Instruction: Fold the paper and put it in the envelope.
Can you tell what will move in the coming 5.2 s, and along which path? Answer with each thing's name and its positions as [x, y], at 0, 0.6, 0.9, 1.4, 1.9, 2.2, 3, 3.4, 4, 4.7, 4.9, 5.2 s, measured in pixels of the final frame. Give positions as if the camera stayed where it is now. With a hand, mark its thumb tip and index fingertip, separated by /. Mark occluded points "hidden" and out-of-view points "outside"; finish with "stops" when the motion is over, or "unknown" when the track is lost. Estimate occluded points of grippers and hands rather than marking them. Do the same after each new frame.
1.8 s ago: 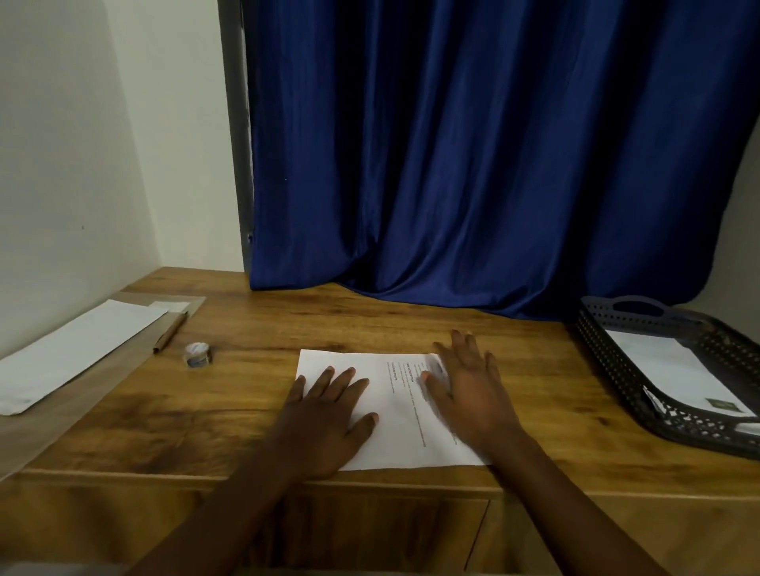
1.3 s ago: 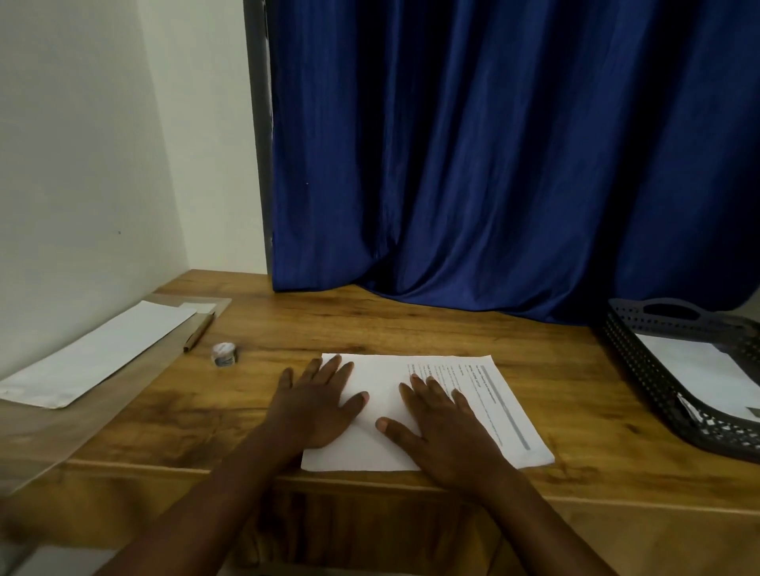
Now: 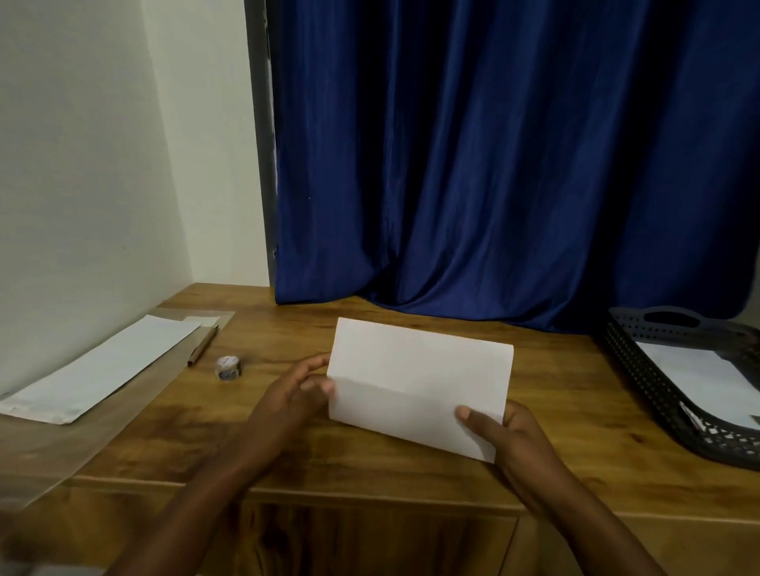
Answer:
white printed sheet of paper: [418, 387] [419, 405] [416, 405] [420, 404] [417, 405] [415, 411] [432, 455] [411, 406] [411, 434] stops
left hand: [347, 375]/[339, 359] [383, 425]/[383, 368] [388, 435]/[391, 387] [383, 439]/[389, 388] [388, 437]/[390, 388] [395, 458]/[388, 392] [380, 394]/[384, 380] [364, 377]/[380, 366] [393, 457]/[388, 397] [402, 463]/[407, 404] [406, 457]/[396, 401] [404, 442]/[381, 393]
right hand: [458, 408]/[454, 390] [445, 409]/[461, 369] [432, 420]/[439, 386] [378, 426]/[384, 384] [427, 431]/[451, 385] [423, 462]/[432, 401] [477, 416]/[472, 398] [460, 374]/[439, 364] [438, 462]/[430, 417] [379, 441]/[389, 399] [393, 445]/[414, 399] [441, 439]/[456, 397]

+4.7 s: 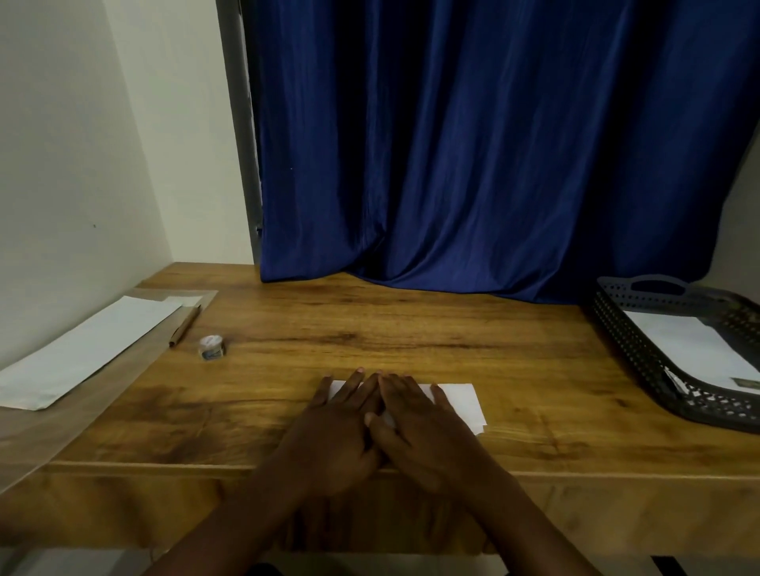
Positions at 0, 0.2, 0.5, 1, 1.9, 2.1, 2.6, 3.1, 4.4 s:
white printed sheet of paper: [407, 406] [402, 407] [402, 406] [419, 419] [430, 393] [429, 394] [441, 400] [442, 400] [442, 423]
long white envelope: [85, 347] [85, 347] [85, 347] [85, 347] [85, 347] [85, 347] [85, 347] [97, 337] [377, 313]
left hand: [392, 435]/[396, 377] [396, 429]/[385, 375] [394, 415]/[370, 367] [386, 421]/[374, 365] [380, 409]/[366, 363] [338, 397]/[339, 360] [124, 347]/[110, 327] [116, 354]/[91, 349] [374, 343]/[370, 331]
right hand: [369, 415]/[378, 373] [383, 417]/[403, 372] [430, 410]/[446, 369] [415, 432]/[415, 395] [431, 370]/[436, 355] [429, 369]/[437, 355] [439, 372]/[446, 362] [438, 370]/[445, 359] [434, 363]/[425, 383]

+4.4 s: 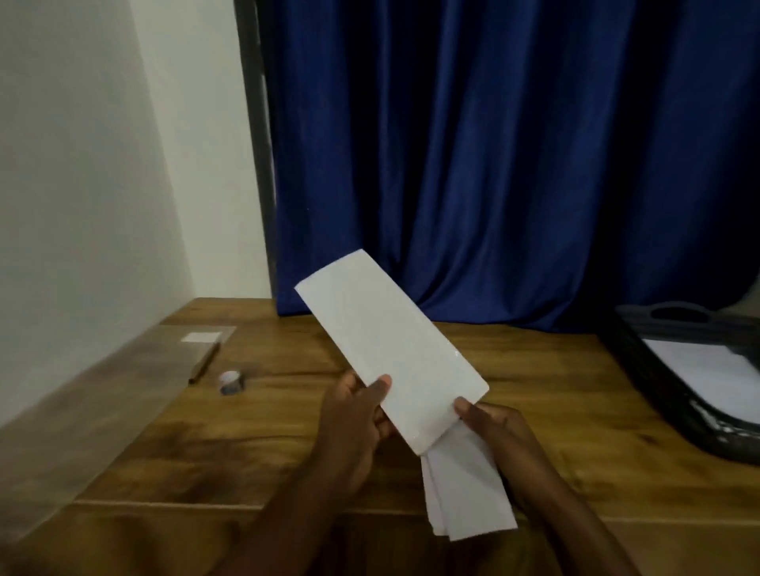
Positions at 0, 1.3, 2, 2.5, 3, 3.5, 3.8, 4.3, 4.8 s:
white printed sheet of paper: [457, 463] [466, 446] [482, 384] [459, 474] [487, 478] [492, 483] [490, 474] [481, 455] [561, 480]
long white envelope: [389, 350] [408, 392] [359, 388] [379, 381] [380, 408] [386, 409] [383, 408] [377, 407] [361, 400]
left hand: [387, 379]/[383, 366] [460, 501]/[408, 366] [386, 402]/[370, 379] [402, 390]/[391, 375] [441, 486]/[446, 374] [457, 488]/[457, 369] [458, 487]/[452, 370] [458, 480]/[448, 370] [452, 454]/[423, 354]
right hand: [447, 400]/[439, 420] [427, 427]/[437, 425] [439, 416]/[457, 366] [441, 412]/[433, 432] [450, 419]/[456, 440] [461, 424]/[456, 438] [453, 426]/[457, 446] [451, 425]/[455, 438] [544, 442]/[527, 435]

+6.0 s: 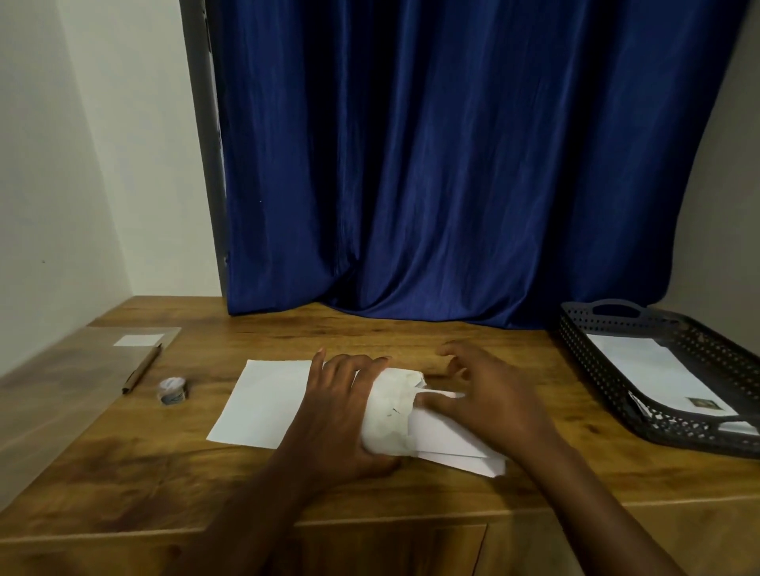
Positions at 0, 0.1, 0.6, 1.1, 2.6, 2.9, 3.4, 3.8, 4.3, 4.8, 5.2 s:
long white envelope: [318, 407] [318, 407] [320, 406] [319, 406] [340, 461] [333, 483] [347, 427] [349, 444] stops
small roll of stamps: [172, 390] [172, 390] [172, 390] [172, 390] [172, 390] [172, 390] [172, 390] [172, 390] [172, 390] [225, 382] [381, 384]
left hand: [411, 458]/[389, 360] [410, 458]/[389, 360] [409, 459]/[390, 361] [404, 459]/[390, 362] [325, 539]/[325, 428] [255, 557]/[276, 463] [244, 401]/[229, 351] [278, 426]/[254, 367] [194, 411]/[174, 357] [251, 387]/[237, 355] [398, 397]/[387, 382]
right hand: [415, 393]/[438, 347] [449, 389]/[477, 350] [438, 419]/[444, 442] [401, 423]/[388, 424] [394, 538]/[400, 421] [422, 542]/[398, 463] [447, 401]/[441, 392] [418, 425]/[441, 381] [420, 417]/[435, 382] stops

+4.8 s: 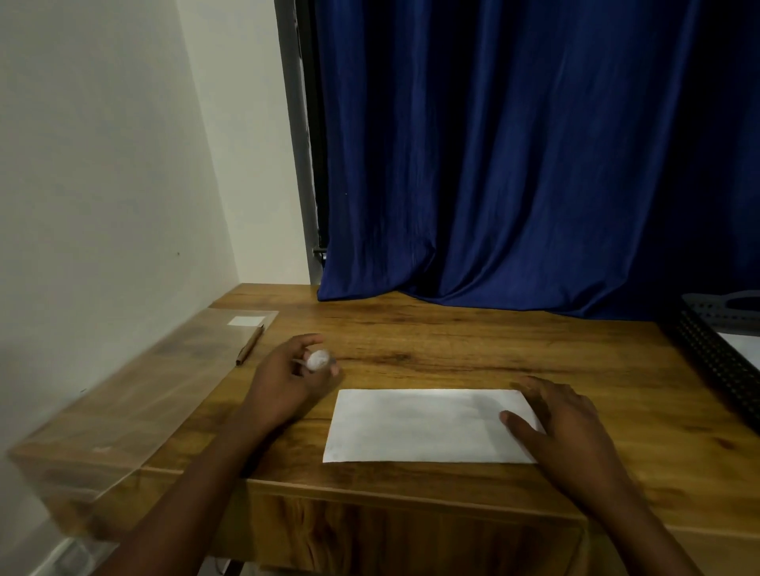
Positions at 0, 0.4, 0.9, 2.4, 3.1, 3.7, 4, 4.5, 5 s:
small roll of stamps: [317, 361] [464, 372] [480, 412] [481, 414] [483, 410] stops
left hand: [339, 366]/[327, 338] [482, 387]/[469, 371] [508, 442]/[483, 408] [512, 446]/[486, 411] [497, 429]/[501, 393] [497, 432]/[499, 390] [488, 422]/[500, 386] [483, 418]/[498, 393] [480, 419]/[496, 389]
right hand: [503, 411]/[522, 377] [508, 409]/[519, 377] [503, 427]/[498, 411] [509, 423]/[502, 420] [517, 421]/[512, 422] [514, 411]/[507, 411] [520, 406]/[512, 406] [513, 411]/[506, 414] [519, 407]/[512, 408]

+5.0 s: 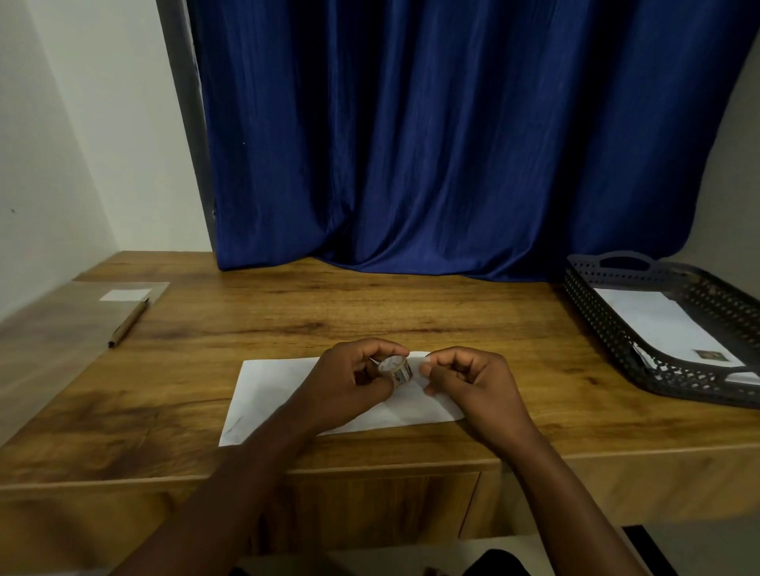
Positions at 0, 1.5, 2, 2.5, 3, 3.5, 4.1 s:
small roll of stamps: [395, 371] [331, 328] stops
single postage stamp: [424, 373] [417, 361] [405, 361] [406, 364] stops
left hand: [390, 382]/[406, 350] [386, 372]/[396, 350] [385, 374]/[398, 344] [385, 374]/[405, 353] [385, 375]/[403, 356] [386, 374]/[408, 356] [383, 364]/[388, 335]
right hand: [427, 366]/[420, 367] [425, 366]/[421, 375] [414, 367]/[410, 369] [413, 374]/[410, 378] [414, 386]/[407, 373] [416, 386]/[410, 360] [422, 378]/[429, 332]

